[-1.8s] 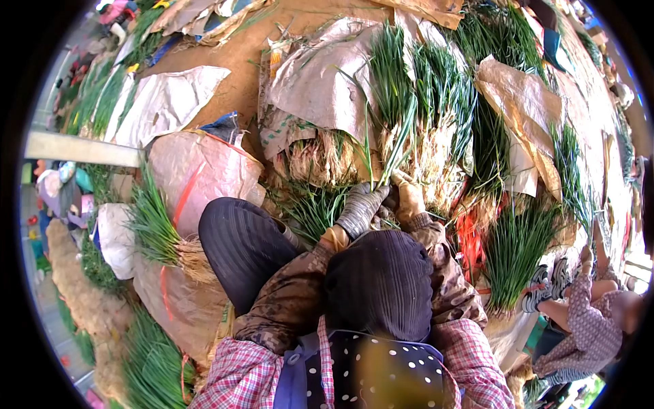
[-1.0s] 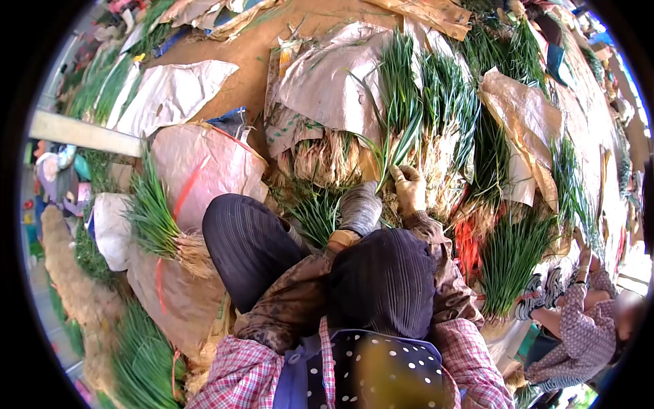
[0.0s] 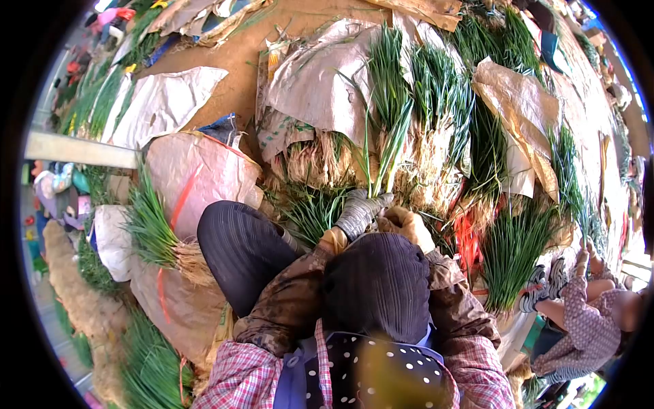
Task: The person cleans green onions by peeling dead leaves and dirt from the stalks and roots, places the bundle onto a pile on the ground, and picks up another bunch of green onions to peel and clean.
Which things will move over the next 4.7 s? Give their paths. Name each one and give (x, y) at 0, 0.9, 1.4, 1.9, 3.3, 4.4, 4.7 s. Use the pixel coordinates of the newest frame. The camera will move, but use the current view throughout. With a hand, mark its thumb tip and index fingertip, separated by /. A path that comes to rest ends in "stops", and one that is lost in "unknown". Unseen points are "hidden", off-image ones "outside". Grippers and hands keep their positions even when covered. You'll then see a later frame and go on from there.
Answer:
bunch of green onions: (382, 164) (318, 121) (352, 153) (325, 146) (354, 158) (349, 156) (346, 152)
left hand: (386, 197)/(382, 196) (363, 158)/(366, 148) (374, 185)/(363, 188) (356, 167)/(357, 173) (374, 189)/(369, 196) (375, 189)/(370, 198) (368, 188)/(363, 187)
right hand: (383, 217)/(385, 217) (409, 154)/(414, 153) (384, 169)/(379, 174) (381, 170)/(390, 176) (376, 189)/(373, 193) (380, 162)/(376, 169) (377, 197)/(377, 194)

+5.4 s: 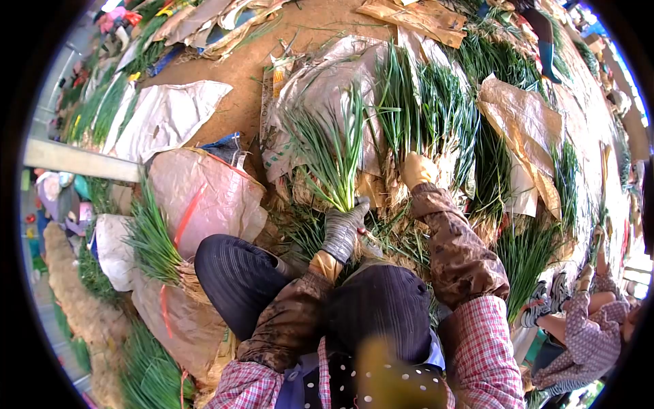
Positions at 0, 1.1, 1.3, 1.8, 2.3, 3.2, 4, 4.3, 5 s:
bunch of green onions: (337, 174) (351, 176) (358, 181) (349, 178) (353, 178) (353, 177) (337, 177) (345, 182) (352, 183)
left hand: (368, 203)/(365, 200) (378, 211)/(366, 220) (385, 219)/(374, 224) (378, 217)/(373, 217) (377, 211)/(371, 220) (376, 208)/(375, 214) (373, 206)/(368, 204) (380, 213)/(374, 215) (378, 220)/(376, 226)
right hand: (408, 162)/(413, 164) (385, 205)/(391, 206) (379, 195)/(379, 195) (402, 175)/(411, 181) (399, 199)/(388, 205) (389, 202)/(388, 200) (396, 184)/(395, 181) (400, 197)/(394, 195) (380, 194)/(385, 201)

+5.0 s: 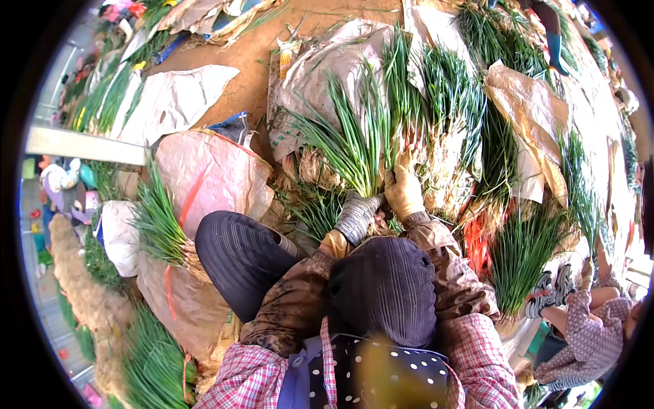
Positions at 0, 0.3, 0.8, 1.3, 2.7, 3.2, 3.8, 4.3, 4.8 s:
bunch of green onions: (358, 158) (359, 161) (332, 142) (337, 148) (339, 147) (348, 149) (357, 155) (338, 144) (347, 155)
left hand: (384, 195)/(382, 201) (386, 197)/(386, 207) (368, 174)/(369, 174) (373, 178)/(368, 180) (376, 177)/(373, 178) (382, 182)/(378, 185) (385, 191)/(376, 188) (371, 181)/(361, 189) (377, 189)/(374, 194)
right hand: (386, 169)/(391, 177) (390, 185)/(386, 183) (401, 240)/(411, 240) (387, 170)/(392, 173) (397, 152)/(405, 151) (390, 151)/(376, 165) (385, 183)/(389, 183) (401, 139)/(403, 140) (377, 210)/(377, 204)

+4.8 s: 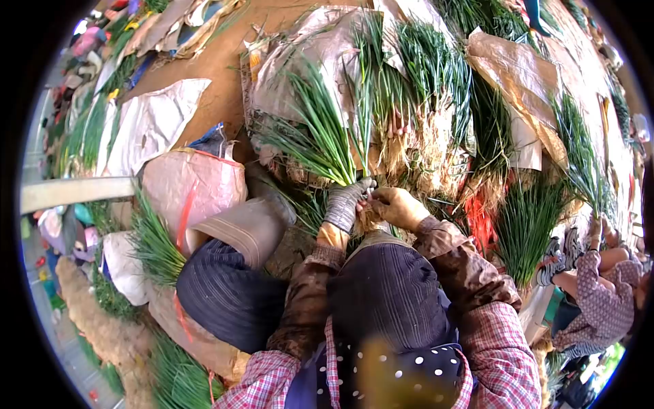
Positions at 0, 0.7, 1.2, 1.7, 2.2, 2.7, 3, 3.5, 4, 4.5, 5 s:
bunch of green onions: (332, 151) (313, 138) (318, 148) (329, 146) (309, 142) (324, 149) (345, 147) (327, 145) (340, 145) (325, 142) (328, 145)
left hand: (369, 181)/(367, 186) (361, 165)/(360, 165) (361, 174)/(355, 179) (366, 176)/(364, 190) (358, 166)/(358, 164) (364, 180)/(360, 183) (379, 180)/(374, 189) (370, 175)/(366, 175) (375, 182)/(370, 192) (366, 174)/(361, 168) (365, 173)/(362, 178)
right hand: (372, 205)/(371, 197) (384, 213)/(386, 205) (379, 124)/(383, 122) (365, 166)/(367, 168) (413, 245)/(416, 245) (385, 99)/(398, 103) (373, 164)/(377, 161) (385, 148)/(390, 141) (366, 168)/(372, 166) (383, 177)/(389, 176) (374, 175)/(377, 171)

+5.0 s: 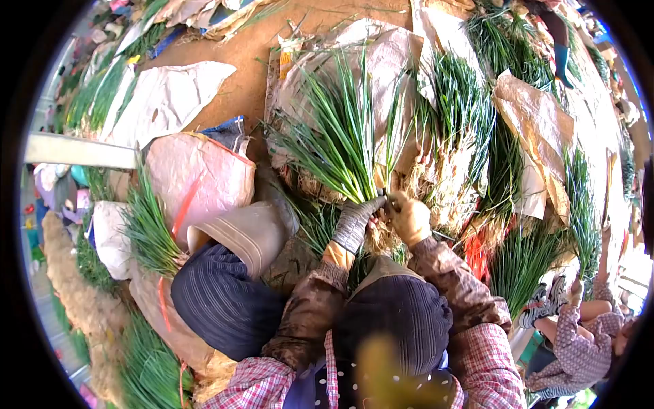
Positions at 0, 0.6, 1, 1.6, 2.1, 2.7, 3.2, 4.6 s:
bunch of green onions: (349, 164) (353, 165) (354, 166) (354, 164) (350, 160) (363, 167) (337, 160) (354, 165)
left hand: (382, 199)/(377, 203) (380, 199)/(384, 200) (381, 199)/(384, 199) (382, 201)/(384, 202) (384, 197)/(382, 201) (393, 204)/(390, 207) (382, 195)/(379, 190) (386, 204)/(392, 197)
right hand: (389, 202)/(392, 198) (389, 169)/(375, 173) (384, 180)/(378, 179) (393, 229)/(397, 228) (414, 141)/(420, 143) (394, 194)/(395, 197) (402, 192)/(410, 183) (390, 164)/(382, 164)

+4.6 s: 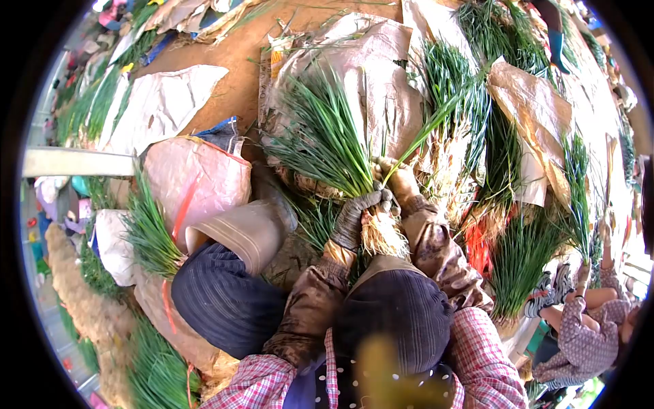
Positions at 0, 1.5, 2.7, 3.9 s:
bunch of green onions: (345, 158) (355, 158) (372, 161) (367, 159)
left hand: (379, 196)/(385, 189) (385, 196)/(384, 194) (400, 202)/(399, 204) (394, 194)/(402, 193)
right hand: (383, 157)/(375, 157) (398, 169)/(394, 172) (426, 165)/(432, 164) (397, 207)/(397, 208)

